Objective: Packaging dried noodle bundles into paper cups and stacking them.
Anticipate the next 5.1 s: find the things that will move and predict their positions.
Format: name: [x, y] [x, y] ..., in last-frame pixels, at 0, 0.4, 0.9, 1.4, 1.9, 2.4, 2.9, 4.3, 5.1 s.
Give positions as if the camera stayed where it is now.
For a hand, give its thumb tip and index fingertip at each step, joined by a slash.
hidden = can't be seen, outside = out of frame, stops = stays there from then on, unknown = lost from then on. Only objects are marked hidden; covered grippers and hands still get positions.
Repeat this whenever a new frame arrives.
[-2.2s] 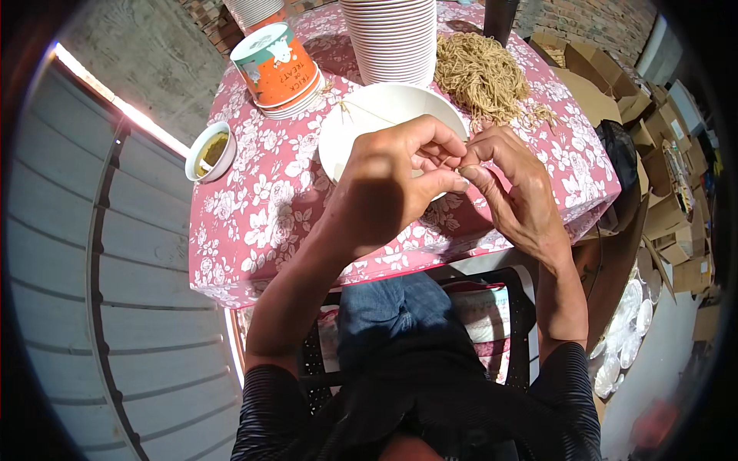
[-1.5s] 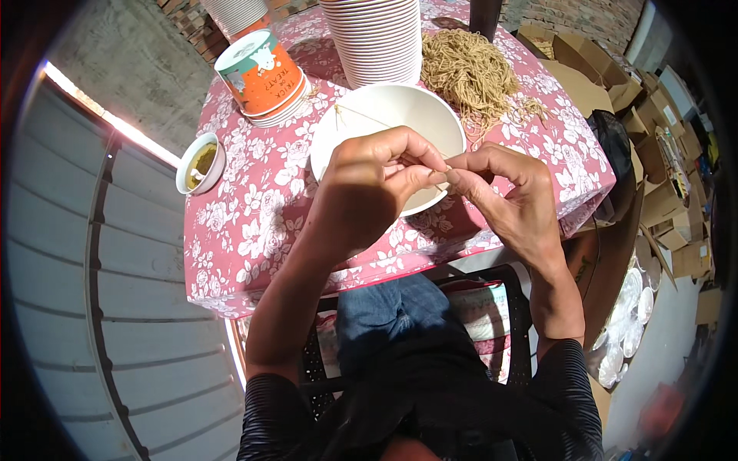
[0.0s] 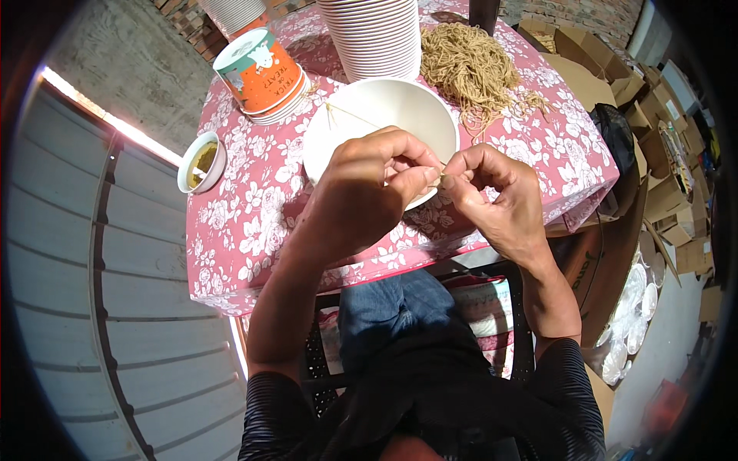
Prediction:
piece of tan twine: [376, 126] [361, 118] [357, 118] [392, 128] [405, 130] [389, 123] [391, 125] [396, 127] [404, 136]
left hand: [429, 176]/[426, 172] [429, 169]/[425, 139] [435, 165]/[427, 131] [440, 158]/[423, 127] [438, 167]/[424, 136] [444, 176]/[441, 151] [445, 168]/[443, 156] [438, 171]/[439, 169] [422, 176]/[427, 175]
right hand: [449, 183]/[447, 180] [450, 180]/[446, 177] [453, 175]/[456, 170] [458, 171]/[460, 159] [461, 175]/[464, 163] [461, 165]/[464, 159] [463, 166]/[461, 165] [466, 169]/[456, 160] [473, 163]/[467, 169]

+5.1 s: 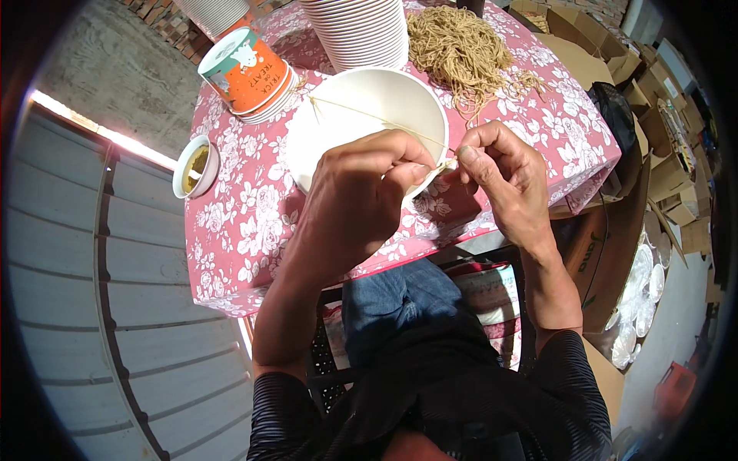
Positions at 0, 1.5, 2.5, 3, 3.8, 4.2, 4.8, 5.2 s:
orange Halloween paper bucket: [368, 136] [415, 134] [263, 111] [209, 48] [231, 75] [240, 67] stops
piece of tan twine: [392, 124] [461, 114] hidden hidden hidden hidden hidden hidden
left hand: [412, 165]/[418, 163] [434, 197]/[435, 194] [214, 73]/[217, 58] [151, 35]/[163, 23] [237, 46]/[238, 54] outside outside outside
right hand: [466, 148]/[461, 154] [517, 120]/[505, 108] [369, 177]/[354, 67] [255, 5]/outside [326, 71]/[333, 84] [382, 4]/outside outside outside

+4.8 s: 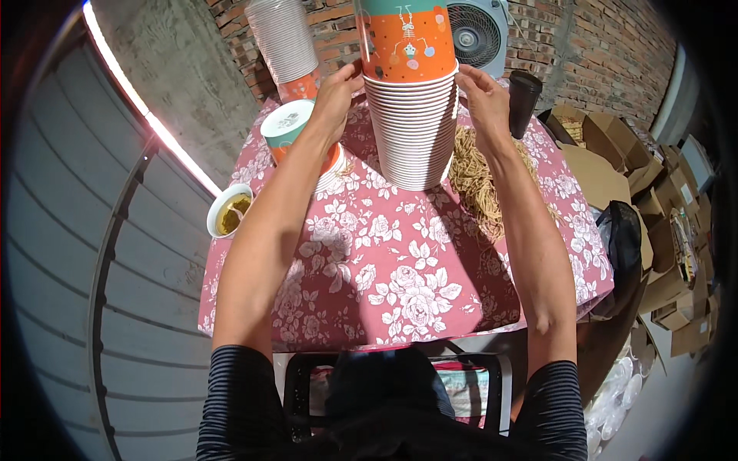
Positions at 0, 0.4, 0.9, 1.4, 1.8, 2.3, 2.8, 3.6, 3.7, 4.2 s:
orange Halloween paper bucket: [406, 38] [409, 35] [407, 8] outside [397, 78] [383, 225] [373, 248] stops
piece of tan twine: hidden hidden hidden hidden hidden hidden hidden [543, 217] [537, 225] [502, 267]
small tangle of twine strands: [544, 217] [544, 217] [544, 217] [544, 217] [544, 217] [544, 217] [544, 217] [542, 215] [536, 223] [514, 261]
left hand: [364, 75]/[374, 64] [365, 78]/[371, 59] [367, 51]/[370, 29] outside [404, 46]/outside [369, 335]/[368, 292] [382, 287]/[387, 277] [402, 345]/[416, 345] [425, 353]/[442, 350] [481, 309]/[483, 283]
right hand: [457, 74]/[457, 68] [456, 71]/[458, 63] [450, 38]/[453, 10] outside outside [357, 285]/[330, 262] [510, 258]/[510, 245] [543, 221]/[544, 225] [543, 229]/[538, 237] [500, 268]/[488, 280]

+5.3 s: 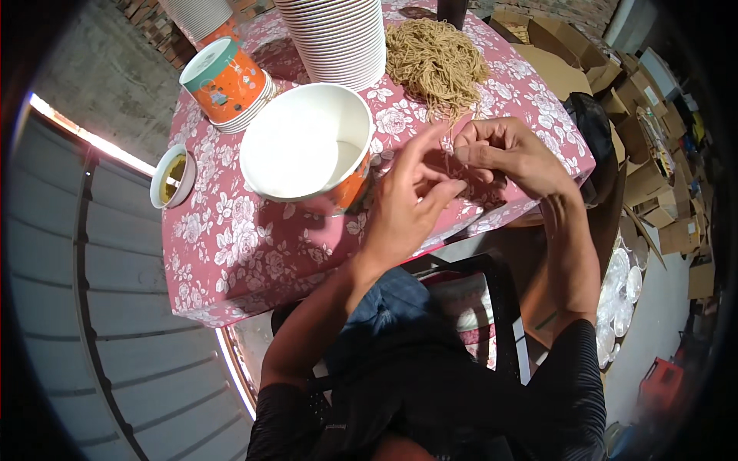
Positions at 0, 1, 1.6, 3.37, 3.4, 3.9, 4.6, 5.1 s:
piece of tan twine: [452, 156] [471, 143] [419, 224] [392, 213] [393, 213] [376, 199] [368, 198] [368, 205]
small tangle of twine strands: [457, 161] [477, 147] [497, 103] stops
left hand: [454, 180]/[436, 133] [479, 156]/[465, 132] [420, 187]/[428, 204] [327, 191]/[310, 164] [331, 192]/[315, 162] [335, 198]/[329, 181] [337, 199]/[331, 173] [339, 202]/[332, 174]
right hand: [462, 149]/[462, 162] [481, 130]/[475, 137] [509, 95]/[510, 97] [399, 202]/[397, 221] [398, 201]/[396, 220] [382, 198]/[376, 213] stops

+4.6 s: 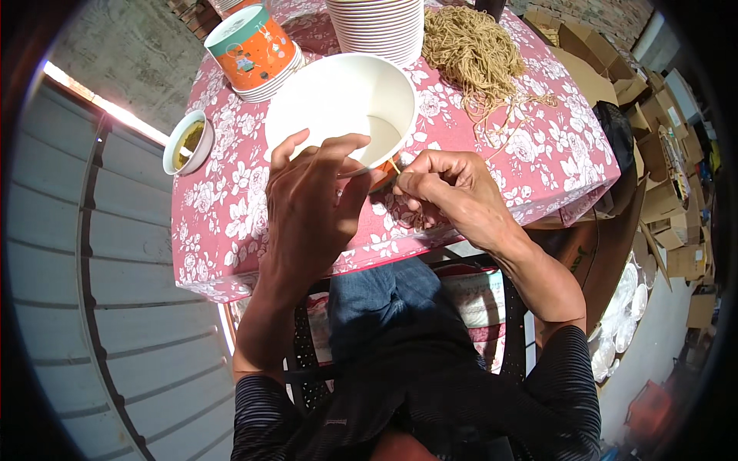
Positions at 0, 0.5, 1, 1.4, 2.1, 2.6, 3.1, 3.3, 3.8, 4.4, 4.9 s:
orange Halloween paper bucket: [344, 120] [344, 118] [344, 119] [345, 119] [348, 128] [345, 128] [347, 131] [344, 131] [338, 138] [350, 146] [347, 146]
piece of tan twine: [401, 177] [400, 185] [411, 204] [412, 208] [415, 203] [414, 201] [418, 200] [408, 189] [411, 141] [442, 144] [433, 155]
left hand: [368, 174]/[366, 146] [370, 178]/[368, 147] [373, 180]/[369, 146] [376, 182]/[370, 144] [379, 152]/[398, 129] [381, 158]/[389, 152] [397, 143]/[391, 146] [385, 131]/[381, 139] [413, 96]/[415, 107] [436, 151]/[438, 168] [431, 137]/[424, 149]
right hand: [410, 179]/[404, 196] [410, 180]/[403, 197] [406, 174]/[395, 188] [402, 174]/[393, 190] [401, 167]/[397, 189] [401, 165]/[399, 188] [405, 165]/[403, 188] [409, 169]/[407, 187] [420, 168]/[419, 178] [465, 109]/[451, 106] [448, 172]/[437, 158]

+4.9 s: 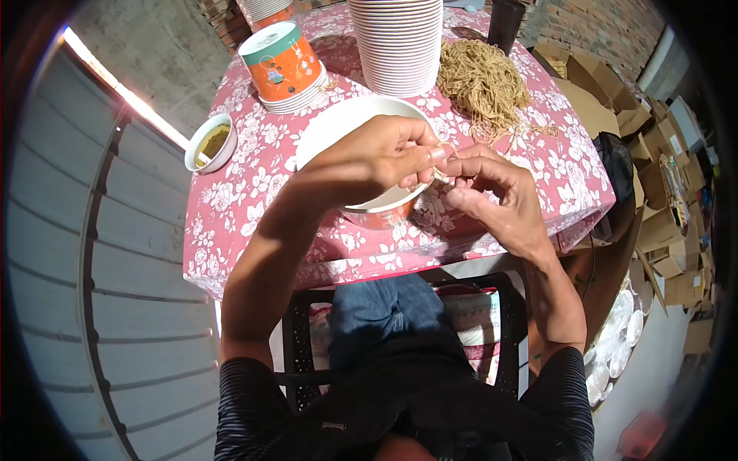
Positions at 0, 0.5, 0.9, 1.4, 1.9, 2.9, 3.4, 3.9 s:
piece of tan twine: [442, 173] [450, 160] [442, 186] [448, 179] [439, 177] [437, 173] [434, 180] [445, 174]
left hand: [442, 157]/[434, 168] [438, 155]/[432, 161] [436, 171]/[439, 156] [432, 186]/[432, 169] [432, 175]/[431, 169] [420, 169]/[417, 170] [422, 177]/[420, 176] [433, 171]/[430, 177]
right hand: [454, 189]/[445, 177] [456, 186]/[451, 189] [448, 201]/[450, 207] [457, 174]/[445, 176] [443, 182]/[438, 189] [441, 184]/[443, 175] [444, 182]/[443, 176] [452, 181]/[456, 166]

